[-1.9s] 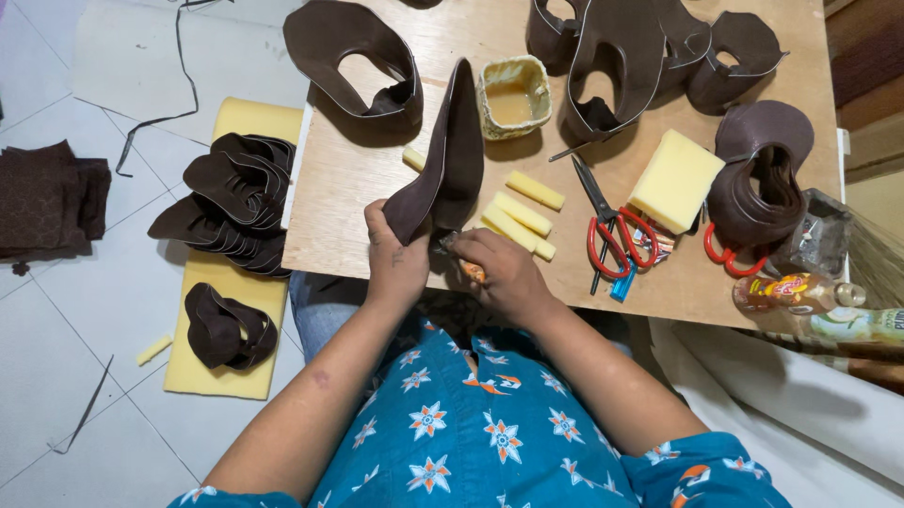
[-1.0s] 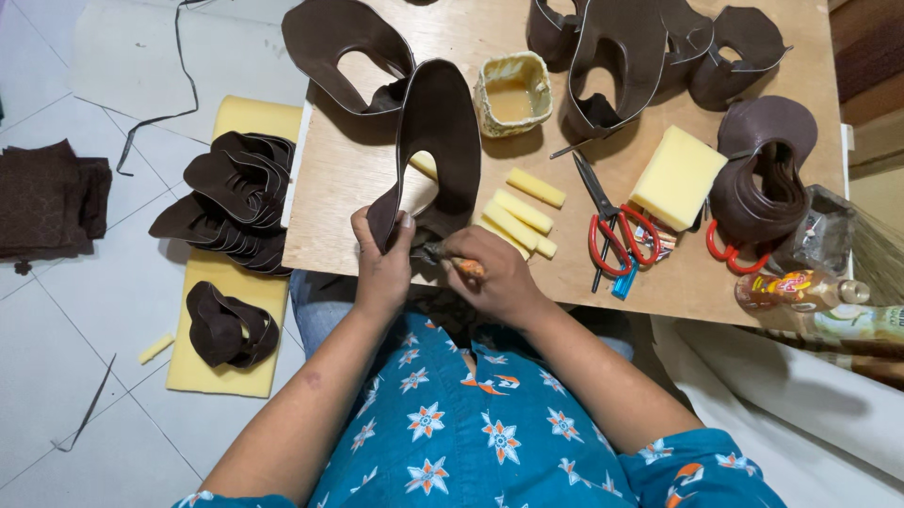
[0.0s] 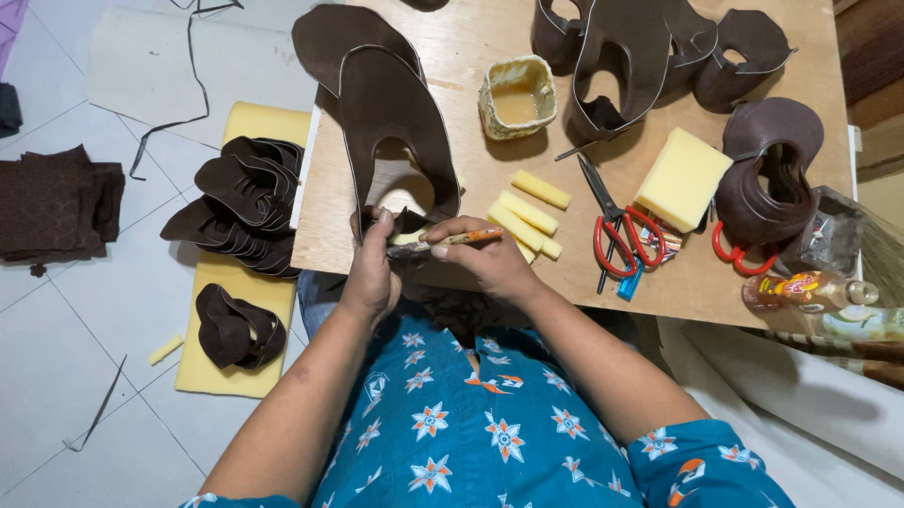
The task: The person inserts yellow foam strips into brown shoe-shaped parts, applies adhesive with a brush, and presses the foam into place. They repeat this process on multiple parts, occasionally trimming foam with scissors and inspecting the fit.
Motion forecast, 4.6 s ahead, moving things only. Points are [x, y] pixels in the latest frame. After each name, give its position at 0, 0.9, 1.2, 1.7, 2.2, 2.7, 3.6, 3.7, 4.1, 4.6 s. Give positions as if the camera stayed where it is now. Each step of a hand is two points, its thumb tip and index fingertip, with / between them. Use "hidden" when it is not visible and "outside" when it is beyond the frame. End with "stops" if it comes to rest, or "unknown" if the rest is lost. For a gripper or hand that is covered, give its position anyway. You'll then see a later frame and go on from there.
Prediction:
brown leather shoe upper: [395, 147] [453, 156] [437, 158] [405, 148] [411, 145] [427, 223] [474, 273] [475, 271] [472, 271] [470, 300]
orange-handled glue brush: [449, 241] [486, 239] [573, 181] stops
left hand: [382, 214]/[390, 206] [429, 218]/[398, 205] [422, 216]/[395, 204] [402, 217]/[390, 208] [474, 259]/[434, 210] [516, 292]/[533, 284] [448, 234]/[461, 186] [445, 229]/[459, 185] [441, 219]/[446, 193] [440, 249]/[454, 238]
right hand: [439, 254]/[429, 241] [482, 246]/[478, 240] [570, 170]/[582, 167] [591, 176]/[574, 181] [487, 219]/[481, 199] [486, 170]/[487, 147] [484, 212]/[474, 186] [486, 211]/[473, 186] [478, 199]/[471, 185] [474, 240]/[473, 228]

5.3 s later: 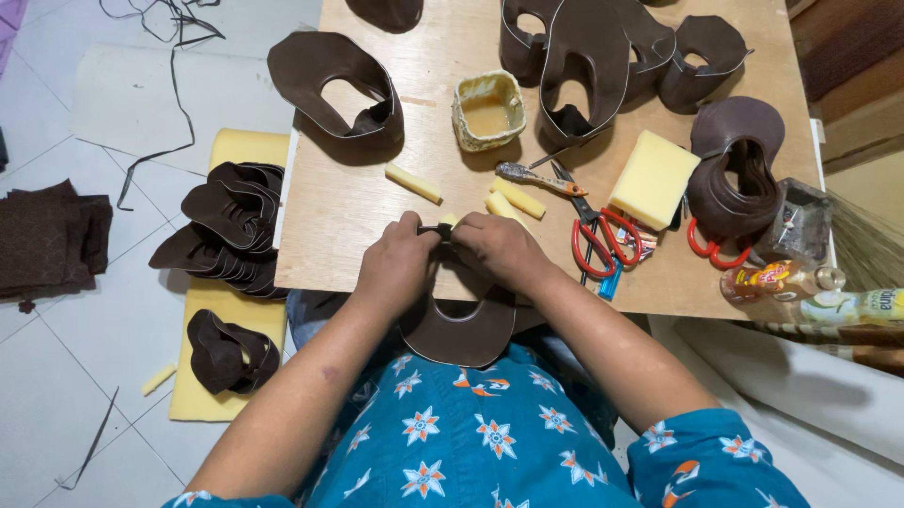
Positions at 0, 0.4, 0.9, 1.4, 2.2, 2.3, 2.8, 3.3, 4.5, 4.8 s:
left hand: [432, 257]/[434, 244] [439, 242]/[430, 231] [433, 242]/[420, 215] [414, 249]/[424, 232] [418, 242]/[425, 220] [419, 238]/[428, 219] [432, 249]/[447, 231] [433, 256]/[446, 240] [431, 259]/[434, 226] [427, 252]/[421, 212]
right hand: [460, 250]/[459, 242] [458, 241]/[465, 229] [451, 244]/[455, 204] [475, 257]/[467, 221] [458, 248]/[458, 226] [464, 250]/[461, 234] stops

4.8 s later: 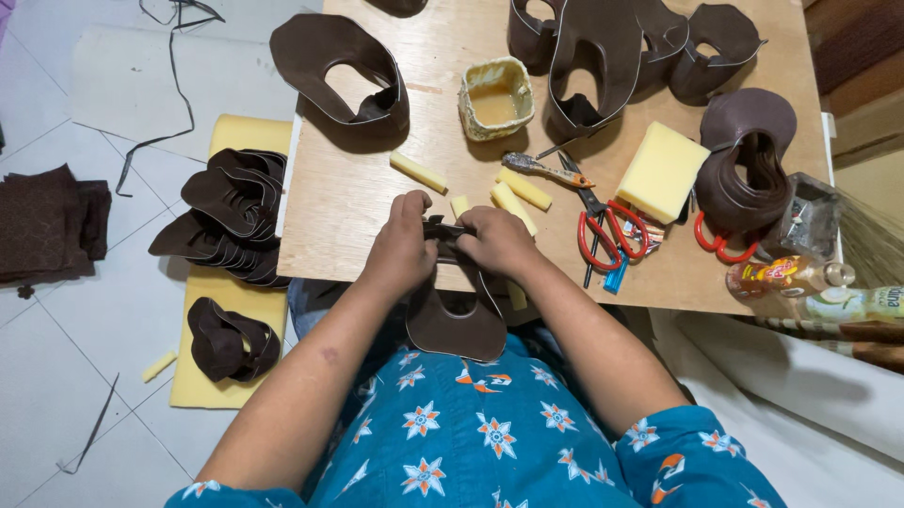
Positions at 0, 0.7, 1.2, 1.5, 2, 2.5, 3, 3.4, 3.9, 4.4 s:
thin metal awl: [555, 148] [555, 148] [555, 148] [555, 148] [555, 148] [557, 143] [565, 130] [497, 174] [486, 182] [483, 189]
left hand: [430, 243]/[425, 202] [416, 221]/[409, 194] [425, 240]/[435, 209] [426, 245]/[435, 215] [424, 243]/[431, 219] [421, 242]/[425, 221] [430, 236]/[427, 218] [428, 236]/[424, 218] [429, 236]/[424, 220] [431, 231]/[409, 203]
right hand: [459, 242]/[460, 229] [465, 228]/[461, 198] [465, 228]/[452, 217] [464, 229]/[455, 220] [554, 167]/[552, 154] [591, 146]/[574, 135] [578, 147]/[582, 136] [482, 181]/[486, 184] [458, 197]/[461, 201] [451, 208]/[455, 208]

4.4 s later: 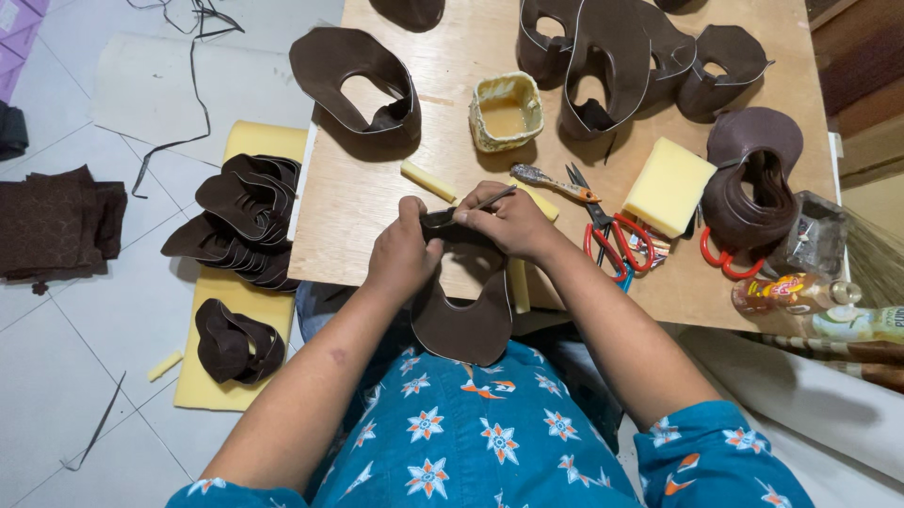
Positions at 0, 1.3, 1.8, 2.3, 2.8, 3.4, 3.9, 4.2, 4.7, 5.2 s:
brown leather shoe upper: [462, 292] [459, 290] [458, 291] [461, 291] [460, 292] [454, 292] [453, 290] [461, 278] [455, 305] [448, 305]
thin metal awl: [492, 199] [458, 205] [455, 214] [452, 220] [451, 206] [443, 211] [441, 209] [523, 182] [497, 211] [484, 236]
left hand: [438, 239]/[418, 211] [449, 232]/[428, 213] [454, 231]/[430, 214] [450, 232]/[433, 217] [442, 232]/[431, 219] [422, 231]/[425, 211] [432, 217]/[425, 206] [425, 212]/[424, 209] [435, 234]/[440, 231] [458, 252]/[450, 238]
right hand: [460, 217]/[462, 217] [470, 231]/[471, 215] [469, 236]/[470, 221] [474, 236]/[472, 218] [454, 238]/[464, 189] [443, 233]/[450, 219] [438, 224]/[451, 207] [510, 190]/[518, 187] [488, 249]/[488, 231] [470, 254]/[480, 244]

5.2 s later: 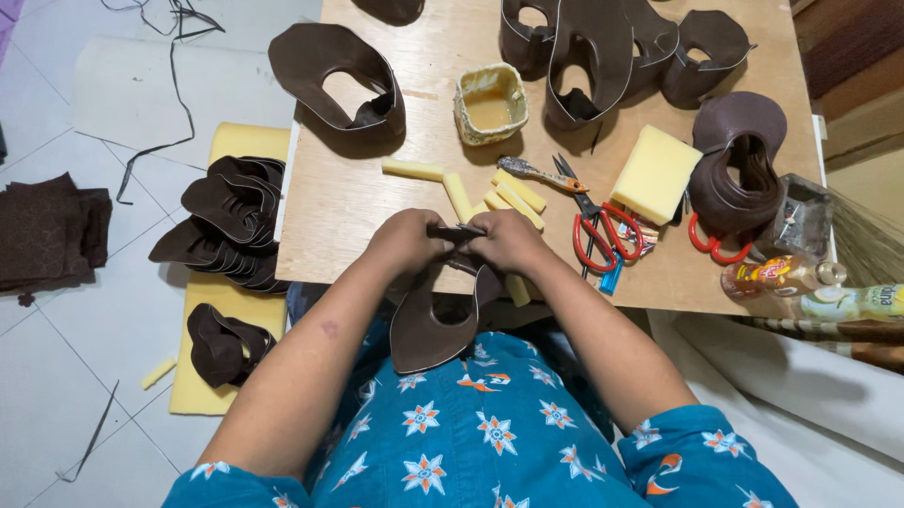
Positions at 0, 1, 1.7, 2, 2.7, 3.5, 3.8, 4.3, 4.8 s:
brown leather shoe upper: [441, 301] [453, 297] [449, 297] [432, 224] [489, 156] [519, 157] [516, 161] [472, 139] [474, 143]
thin metal awl: [473, 230] [483, 230] [481, 228] [535, 185] [490, 263] [477, 258] [488, 259] [482, 258] [476, 257]
left hand: [449, 247]/[440, 234] [449, 239]/[448, 228] [459, 234]/[456, 222] [369, 178]/[386, 174] [424, 188]/[431, 165] [456, 191]/[440, 153] [448, 192]/[442, 163] [454, 199]/[455, 194] [444, 188]/[445, 181]
right hand: [461, 248]/[470, 238] [488, 247]/[473, 234] [469, 245]/[479, 235] [507, 189]/[509, 182] [494, 188]/[493, 189] [501, 196]/[487, 200] [515, 186]/[499, 201] [477, 187]/[471, 187] [477, 181]/[468, 186]

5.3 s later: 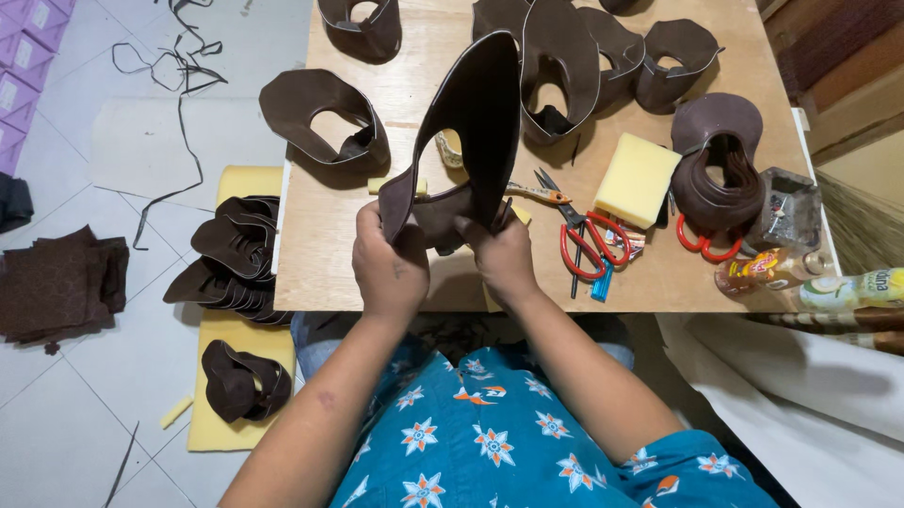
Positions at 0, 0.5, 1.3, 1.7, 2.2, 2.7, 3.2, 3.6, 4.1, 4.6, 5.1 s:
brown leather shoe upper: [456, 152] [413, 195] [373, 266] [373, 266] [370, 285] [372, 284] [369, 285] [370, 286] [374, 292] stops
thin metal awl: [504, 213] [502, 204] [484, 227] [487, 229] [471, 228] [471, 226] [470, 229] [469, 230] [463, 244] [453, 248] [498, 229]
left hand: [410, 223]/[393, 205] [502, 311]/[521, 331] [444, 240]/[448, 241] [444, 238]/[450, 242] [436, 234]/[442, 249] [436, 239]/[440, 249] [439, 246]/[439, 248] [437, 246]/[442, 252] [445, 264]/[439, 269] [447, 264]/[440, 268] [441, 260]/[438, 267]
right hand: [460, 218]/[460, 217] [493, 213]/[489, 210] [456, 247]/[459, 244] [457, 247]/[459, 241] [450, 246]/[449, 239] [448, 246]/[450, 241] [451, 247]/[449, 246] [447, 250]/[451, 249] [460, 255]/[466, 251] [460, 254]/[466, 244] [491, 215]/[489, 219]

